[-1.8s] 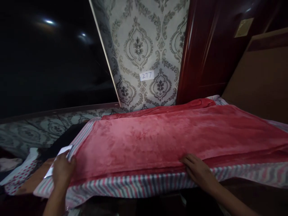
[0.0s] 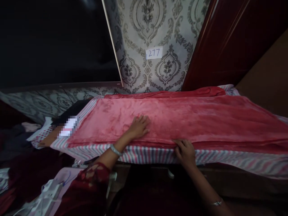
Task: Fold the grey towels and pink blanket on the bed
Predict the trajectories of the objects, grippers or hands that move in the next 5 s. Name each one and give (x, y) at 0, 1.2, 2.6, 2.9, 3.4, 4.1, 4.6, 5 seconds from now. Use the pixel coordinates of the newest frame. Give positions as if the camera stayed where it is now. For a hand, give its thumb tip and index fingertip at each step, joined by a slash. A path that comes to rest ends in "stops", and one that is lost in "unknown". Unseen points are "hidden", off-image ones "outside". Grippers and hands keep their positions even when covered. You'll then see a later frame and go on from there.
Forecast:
pink fleece blanket: (169, 120) (163, 120) (177, 120) (186, 119) (189, 119) (185, 119) (185, 120) (183, 116)
left hand: (148, 129)/(149, 119) (71, 144)/(71, 150) (85, 105)/(85, 106) (146, 117)/(147, 117) (153, 129)/(156, 124) (151, 138)/(158, 131) (157, 142)/(164, 134) (161, 141)/(164, 133)
right hand: (178, 145)/(172, 140) (177, 149)/(173, 142) (175, 146)/(171, 141) (175, 145)/(170, 140) (171, 119)/(168, 117) (149, 101)/(148, 95) (157, 104)/(155, 98) unknown

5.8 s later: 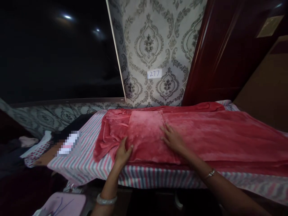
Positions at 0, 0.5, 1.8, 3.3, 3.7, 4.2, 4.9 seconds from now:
pink fleece blanket: (189, 135) (189, 135) (167, 135) (163, 142) (150, 138) (143, 138) (153, 130)
darker red fleece cloth: (182, 109) (182, 109) (182, 109) (103, 143) (167, 109) stops
left hand: (131, 145)/(127, 137) (130, 147)/(126, 140) (130, 155)/(127, 142) (79, 152)/(78, 151) (107, 148)/(108, 147) (85, 152)/(81, 154) (133, 151)/(129, 140)
right hand: (163, 139)/(160, 129) (156, 140)/(153, 134) (137, 121)/(135, 122) (133, 105)/(132, 105) (126, 106)/(125, 106) (114, 124)/(109, 121) (137, 140)/(134, 133)

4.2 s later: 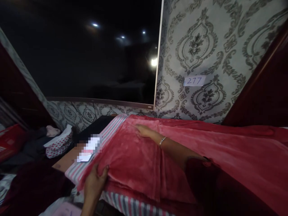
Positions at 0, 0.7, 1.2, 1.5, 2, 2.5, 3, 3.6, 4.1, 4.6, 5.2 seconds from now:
pink fleece blanket: (184, 165) (197, 154) (197, 154) (197, 154) (197, 154) (197, 154) (197, 154) (197, 154) (200, 144) (198, 144) (203, 147)
darker red fleece cloth: (194, 124) (194, 124) (194, 124) (194, 124) (194, 124) (194, 124) outside outside outside stops
left hand: (107, 164)/(101, 163) (166, 178)/(160, 159) (181, 192)/(180, 177) (184, 188)/(187, 179) (193, 198)/(191, 195) (211, 180)/(208, 165) (206, 177)/(204, 163) (203, 176)/(201, 162) (206, 176)/(204, 162) stops
right hand: (138, 132)/(132, 128) (168, 160)/(163, 149) (228, 195)/(214, 178) outside/(272, 200) outside outside outside unknown

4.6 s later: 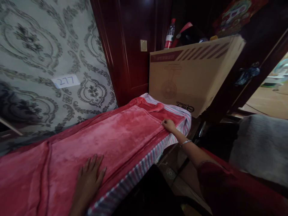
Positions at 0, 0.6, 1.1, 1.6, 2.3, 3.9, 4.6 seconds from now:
pink fleece blanket: (83, 150) (84, 151) (84, 150) (85, 150) (83, 155) (89, 154) (93, 160)
left hand: (101, 168)/(101, 157) (101, 168)/(101, 157) (100, 168)/(100, 157) (100, 169)/(101, 157) (103, 169)/(101, 157) (108, 141)/(105, 134) (110, 141)/(105, 135)
right hand: (162, 122)/(162, 124) (164, 128)/(158, 123) (165, 125)/(163, 123) (163, 124)/(164, 124) (149, 130)/(148, 123) (135, 107)/(136, 107) (136, 109)/(137, 107)

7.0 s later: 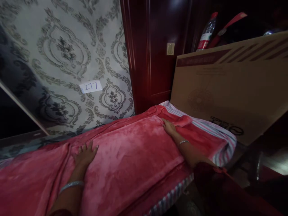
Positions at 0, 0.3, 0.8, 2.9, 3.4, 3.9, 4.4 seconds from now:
pink fleece blanket: (101, 165) (101, 168) (101, 168) (83, 190) (84, 187) (80, 190) (80, 191)
left hand: (96, 145)/(90, 142) (102, 144)/(97, 139) (108, 147)/(103, 142) (97, 190)/(101, 175) (100, 161)/(98, 158) (109, 133)/(108, 137) (98, 133)/(100, 134)
right hand: (163, 124)/(162, 118) (158, 126)/(157, 119) (158, 129)/(157, 124) (138, 148)/(132, 140) (126, 202)/(117, 184) (131, 210)/(121, 211) (124, 215)/outside

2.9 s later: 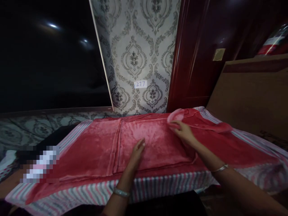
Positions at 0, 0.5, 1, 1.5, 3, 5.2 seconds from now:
pink fleece blanket: (130, 146) (128, 147) (126, 147) (124, 149) (123, 147) (124, 151)
left hand: (145, 144)/(145, 139) (144, 132)/(140, 130) (149, 117)/(147, 119) (139, 115)/(140, 117) (137, 125)/(134, 119) unknown
right hand: (174, 129)/(170, 123) (161, 159)/(156, 148) (164, 165)/(157, 162) (159, 165)/(152, 162) (143, 164)/(137, 160) (151, 121)/(151, 118)

